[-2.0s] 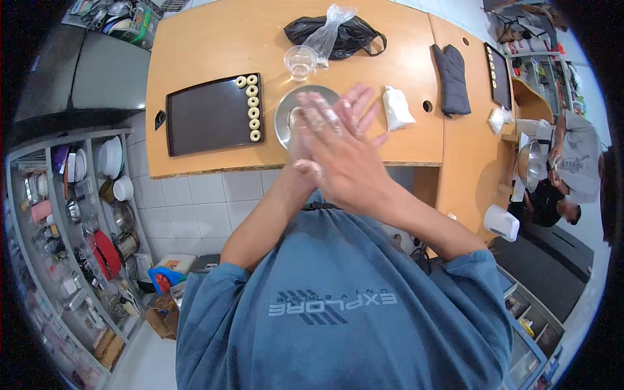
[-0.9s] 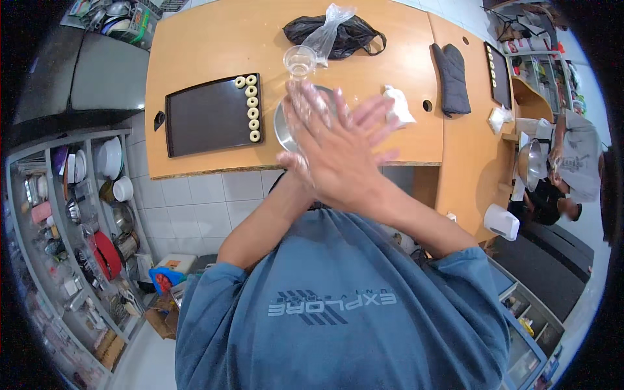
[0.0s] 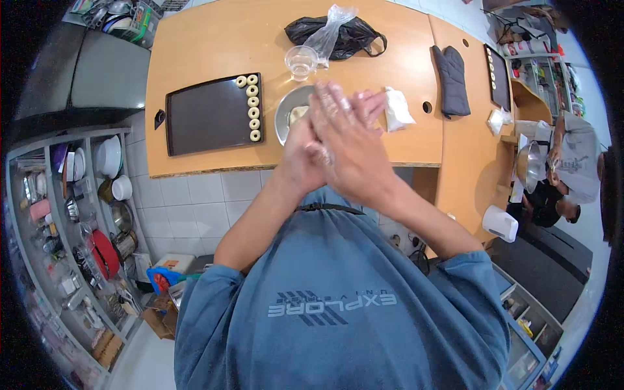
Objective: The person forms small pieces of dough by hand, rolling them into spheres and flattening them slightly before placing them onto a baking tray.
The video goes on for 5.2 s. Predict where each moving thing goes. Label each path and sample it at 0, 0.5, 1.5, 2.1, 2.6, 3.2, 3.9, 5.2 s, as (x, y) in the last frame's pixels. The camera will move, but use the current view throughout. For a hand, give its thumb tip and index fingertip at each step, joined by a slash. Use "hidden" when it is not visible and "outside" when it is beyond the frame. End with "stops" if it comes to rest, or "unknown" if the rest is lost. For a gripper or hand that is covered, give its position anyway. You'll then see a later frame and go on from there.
left hand: (333, 101)/(378, 96) (329, 106)/(383, 112) (321, 97)/(376, 100) (338, 107)/(386, 113) (323, 101)/(377, 104) (315, 99)/(378, 105) (327, 94)/(382, 98) (333, 103)/(383, 103)
right hand: (308, 148)/(309, 100) (309, 126)/(314, 77) (306, 155)/(305, 109) (305, 135)/(308, 89) (297, 167)/(291, 128) (317, 135)/(322, 94) (341, 110)/(325, 71) (302, 123)/(310, 80)

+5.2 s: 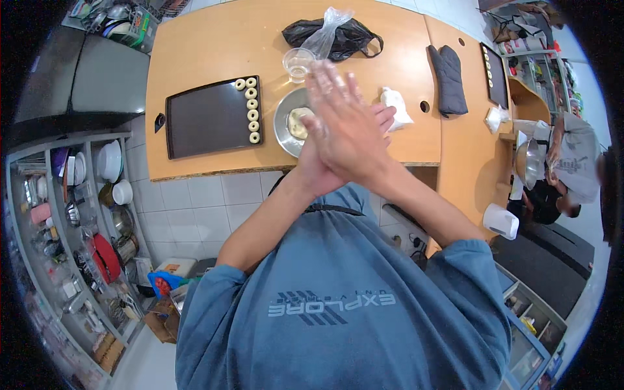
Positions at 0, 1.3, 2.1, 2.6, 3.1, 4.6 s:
left hand: (332, 102)/(382, 102) (313, 88)/(356, 82) (318, 94)/(364, 92) (333, 99)/(383, 103) (318, 88)/(370, 90) (335, 100)/(382, 104)
right hand: (302, 121)/(310, 79) (354, 84)/(336, 56) (309, 132)/(302, 94) (306, 120)/(305, 81) (307, 148)/(300, 106) (308, 122)/(307, 82)

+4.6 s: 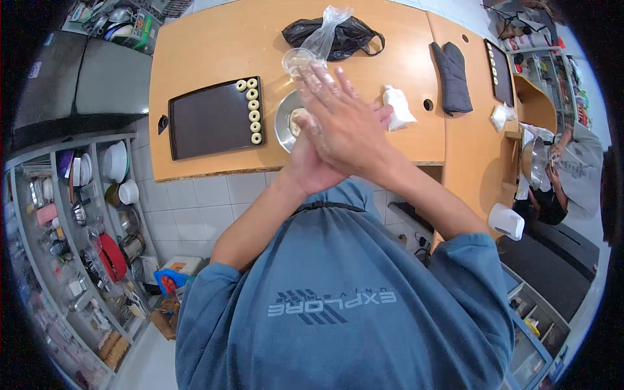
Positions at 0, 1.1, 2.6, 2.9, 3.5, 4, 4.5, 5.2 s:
left hand: (331, 102)/(380, 104) (344, 105)/(388, 106) (323, 93)/(375, 90) (321, 100)/(371, 100) (334, 106)/(370, 98) (315, 98)/(363, 93) (338, 106)/(380, 104) (311, 93)/(351, 87)

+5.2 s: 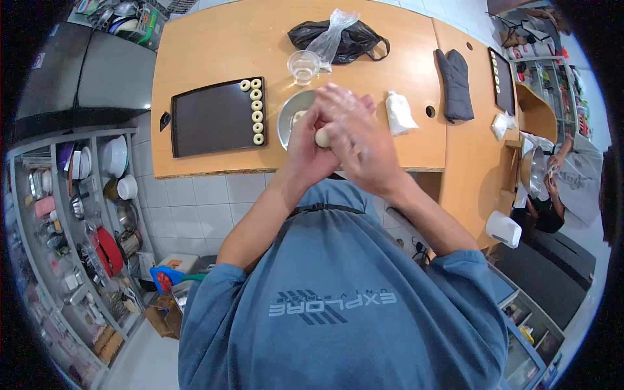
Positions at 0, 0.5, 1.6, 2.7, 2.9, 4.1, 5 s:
small pale dough ball: (324, 137) (321, 135) (328, 139) (342, 113) (337, 111) (333, 109) (326, 111)
left hand: (315, 97)/(355, 93) (305, 96)/(340, 84) (308, 94)/(360, 85) (336, 122)/(331, 95) (332, 121)/(326, 97) (313, 109)/(322, 100) (326, 119)/(320, 98)
right hand: (329, 135)/(320, 111) (327, 139)/(333, 163) (331, 138)/(335, 163) (343, 120)/(349, 106) (341, 115)/(351, 106) (342, 112)/(345, 100) (337, 118)/(335, 103)

